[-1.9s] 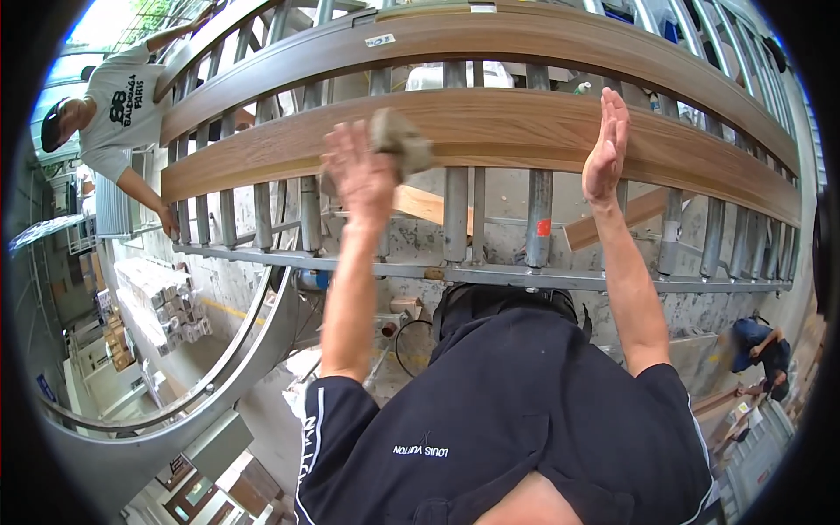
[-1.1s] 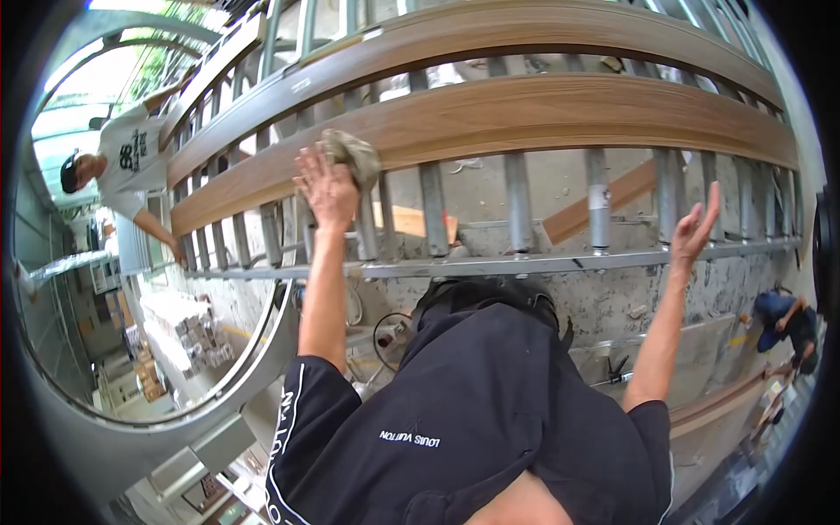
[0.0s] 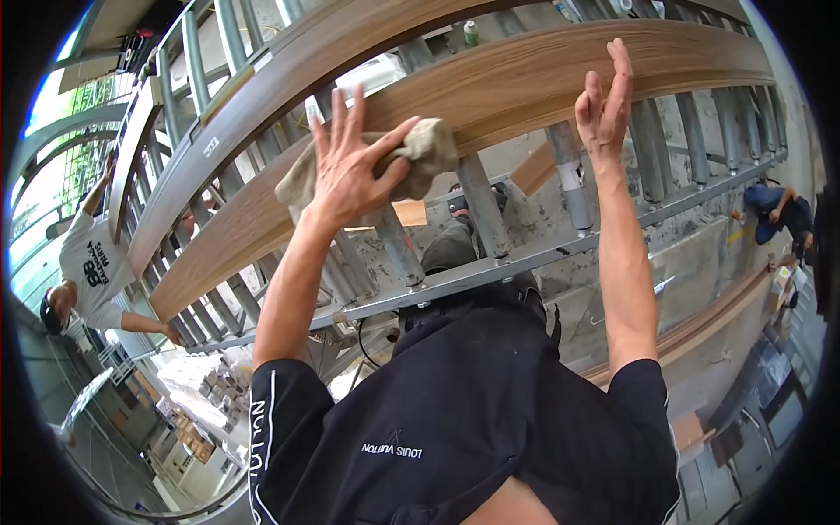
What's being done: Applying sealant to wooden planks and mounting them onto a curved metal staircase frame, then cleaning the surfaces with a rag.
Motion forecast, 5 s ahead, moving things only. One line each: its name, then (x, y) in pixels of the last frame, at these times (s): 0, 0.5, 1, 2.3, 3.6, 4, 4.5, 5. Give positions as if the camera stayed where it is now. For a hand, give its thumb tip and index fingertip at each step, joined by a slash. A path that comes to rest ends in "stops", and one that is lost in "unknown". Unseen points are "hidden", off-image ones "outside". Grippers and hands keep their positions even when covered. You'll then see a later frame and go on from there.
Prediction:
crumpled khaki rag: (370, 168) (433, 131) (430, 131) (351, 275) stops
left hand: (408, 162)/(419, 120) (480, 127)/(494, 90) (473, 132)/(482, 98) (362, 277)/(361, 276) (359, 277)/(356, 276) (362, 276)/(358, 276) stops
right hand: (586, 74)/(613, 42) (630, 91)/(627, 49) (624, 88)/(618, 48) (563, 120)/(529, 122) (585, 111)/(555, 115) (577, 109)/(544, 117) (564, 110)/(529, 121) (493, 140)/(459, 151)

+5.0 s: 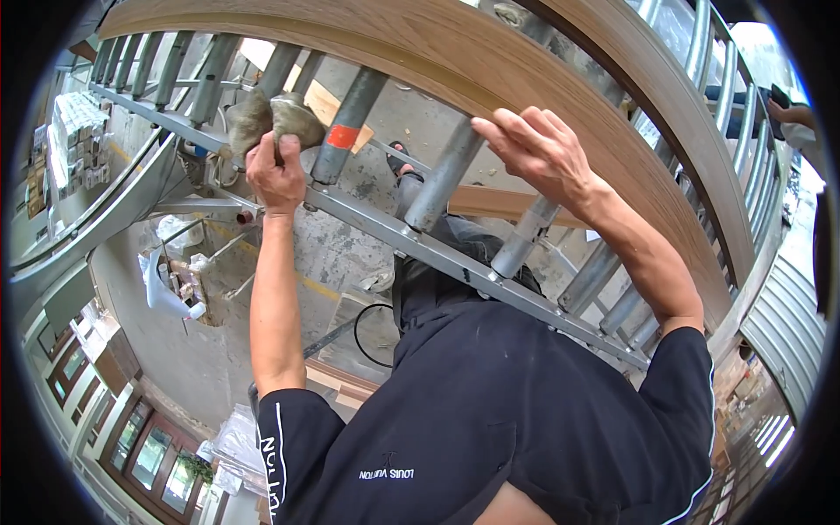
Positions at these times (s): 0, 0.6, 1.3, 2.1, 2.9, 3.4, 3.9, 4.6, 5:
left hand: (289, 134)/(285, 133) (289, 137)/(286, 133) (292, 135)/(289, 134) (281, 132)/(279, 132) (272, 129)/(268, 126) (268, 132)/(264, 138) (267, 135)/(259, 132) (277, 143)/(272, 142) (277, 142)/(272, 145)
right hand: (509, 144)/(483, 121) (534, 147)/(501, 125) (435, 90)/(399, 71) (588, 198)/(576, 177) (628, 243)/(621, 227) (653, 268)/(656, 267) (651, 263)/(652, 266) (636, 250)/(637, 254) (627, 238)/(627, 242)

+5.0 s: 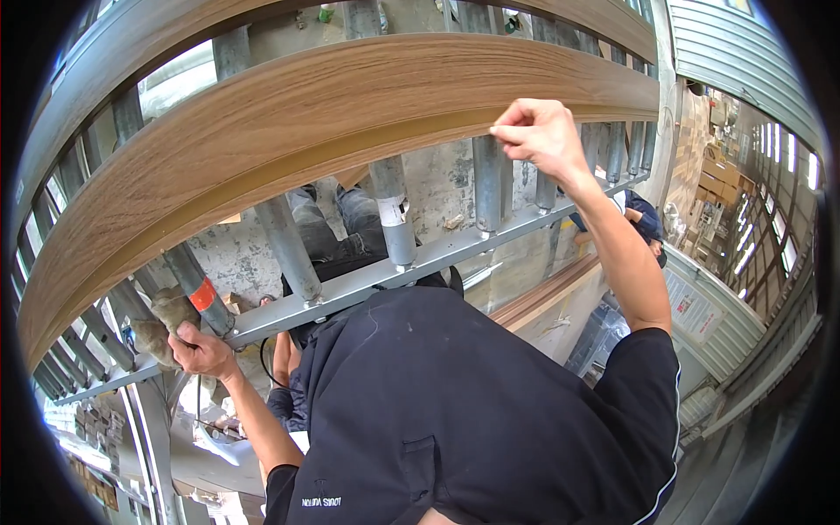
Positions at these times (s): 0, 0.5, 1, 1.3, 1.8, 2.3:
right hand: (497, 127)/(500, 130) (503, 124)/(508, 129) (478, 140)/(484, 142) (496, 123)/(502, 126) (452, 129)/(459, 134) (426, 142)/(435, 146)

